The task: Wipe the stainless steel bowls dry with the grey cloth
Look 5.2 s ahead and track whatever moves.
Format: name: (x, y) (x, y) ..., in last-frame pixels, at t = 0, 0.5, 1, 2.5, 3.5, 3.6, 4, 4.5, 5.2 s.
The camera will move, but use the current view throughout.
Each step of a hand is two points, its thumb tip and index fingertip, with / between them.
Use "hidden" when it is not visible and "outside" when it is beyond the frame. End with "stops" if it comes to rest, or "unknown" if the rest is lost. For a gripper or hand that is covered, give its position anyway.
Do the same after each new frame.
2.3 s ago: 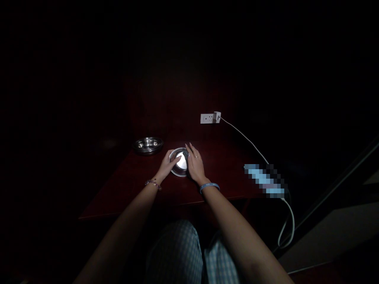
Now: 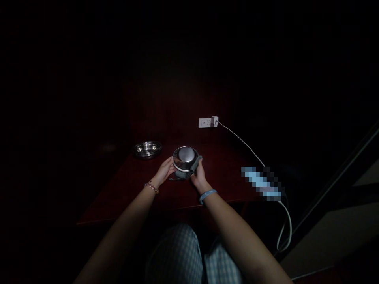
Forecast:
small stainless steel bowl: (185, 159) (179, 166) (185, 159) (180, 167) (184, 160) (184, 160) (179, 165) (182, 162) (186, 161)
right hand: (199, 155)/(190, 157) (194, 154)/(186, 158) (198, 155)/(188, 155) (190, 157)/(185, 157) (195, 157)/(190, 156) (195, 156)/(189, 156) unknown

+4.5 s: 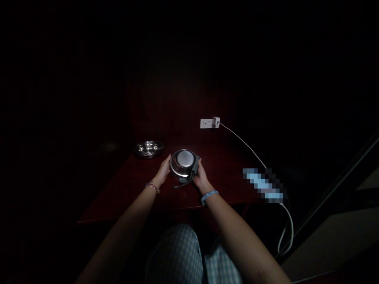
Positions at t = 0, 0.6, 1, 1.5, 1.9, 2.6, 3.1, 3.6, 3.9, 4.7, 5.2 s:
left hand: (173, 152)/(176, 157) (179, 157)/(180, 161) (176, 155)/(177, 159) (174, 156)/(176, 156) (174, 156)/(175, 157) (172, 154)/(174, 155) (172, 153)/(174, 157) (172, 152)/(173, 158) (173, 153)/(174, 157) (183, 162)/(175, 154) (183, 162)/(175, 154)

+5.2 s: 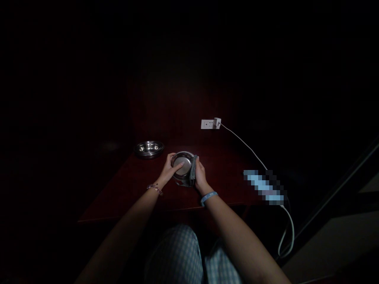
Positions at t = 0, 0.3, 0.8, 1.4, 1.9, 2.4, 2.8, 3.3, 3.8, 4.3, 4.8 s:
left hand: (184, 162)/(176, 154) (184, 162)/(176, 155) (181, 161)/(176, 155) (175, 155)/(176, 156) (177, 156)/(177, 158) (176, 159)/(177, 159) (180, 159)/(178, 158) stops

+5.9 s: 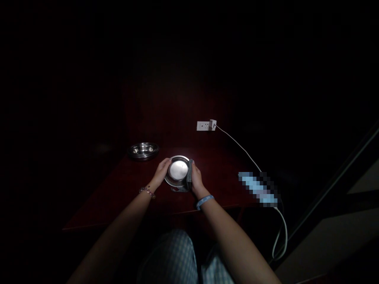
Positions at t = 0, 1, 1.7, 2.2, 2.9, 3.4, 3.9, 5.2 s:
small stainless steel bowl: (178, 171) (178, 172) (175, 171) (171, 164) (173, 165) (172, 169) (171, 171) (173, 167)
grey cloth: (189, 177) (188, 179) (186, 171) (183, 180) (200, 166) (179, 161) (182, 161) (187, 171)
left hand: (173, 158)/(172, 163) (171, 158)/(171, 164) (166, 156)/(168, 161) (157, 156)/(159, 156) (161, 154)/(163, 157) (166, 154)/(168, 159) (167, 154)/(168, 159) (164, 153)/(164, 159)
right hand: (191, 157)/(186, 164) (190, 156)/(185, 164) (181, 164)/(185, 161) (186, 164)/(186, 167) (204, 162)/(204, 163) (176, 175)/(168, 164) (172, 177)/(165, 162) (200, 159)/(182, 162)

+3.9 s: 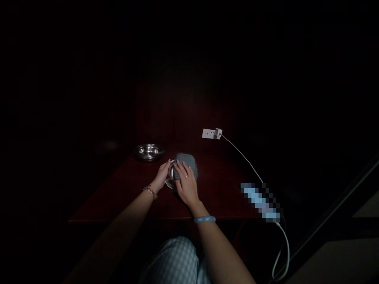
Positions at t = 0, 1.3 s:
grey cloth: (187, 166) (191, 176)
right hand: (176, 181)/(170, 165) (205, 165)/(186, 167)

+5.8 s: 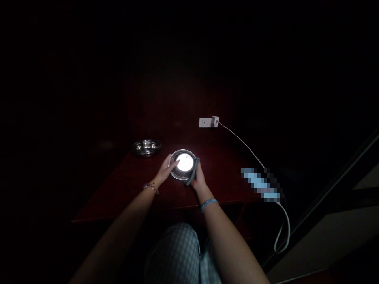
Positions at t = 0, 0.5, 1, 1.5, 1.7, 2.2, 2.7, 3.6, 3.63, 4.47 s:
grey cloth: (193, 172) (193, 172) (192, 172) (191, 172) (193, 170) (194, 166) (182, 160) (186, 160) (186, 160) (201, 159)
left hand: (180, 159)/(178, 158) (179, 157)/(178, 158) (179, 158)/(177, 159) (178, 158)/(178, 155) (179, 158)/(179, 156) (173, 152)/(175, 157) stops

